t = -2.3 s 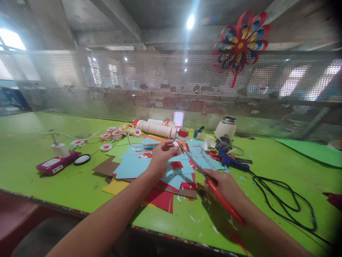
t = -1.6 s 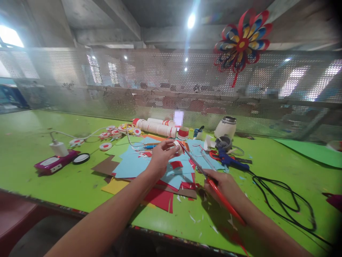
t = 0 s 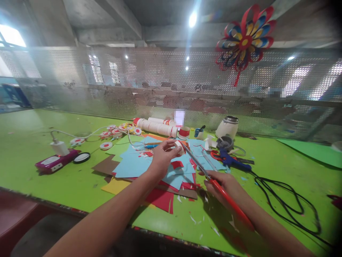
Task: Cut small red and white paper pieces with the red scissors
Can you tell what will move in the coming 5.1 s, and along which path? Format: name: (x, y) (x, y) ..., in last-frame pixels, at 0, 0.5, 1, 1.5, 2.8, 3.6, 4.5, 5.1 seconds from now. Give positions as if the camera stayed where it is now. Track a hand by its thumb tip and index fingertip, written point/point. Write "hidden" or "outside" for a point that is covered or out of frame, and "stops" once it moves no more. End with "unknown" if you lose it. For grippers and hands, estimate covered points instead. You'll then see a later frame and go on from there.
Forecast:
right hand: (207, 184)/(199, 182) (209, 184)/(199, 180) (208, 184)/(198, 177) (210, 185)/(198, 176) (210, 183)/(200, 174) (212, 184)/(198, 174) (210, 183)/(197, 176) (210, 184)/(197, 177)

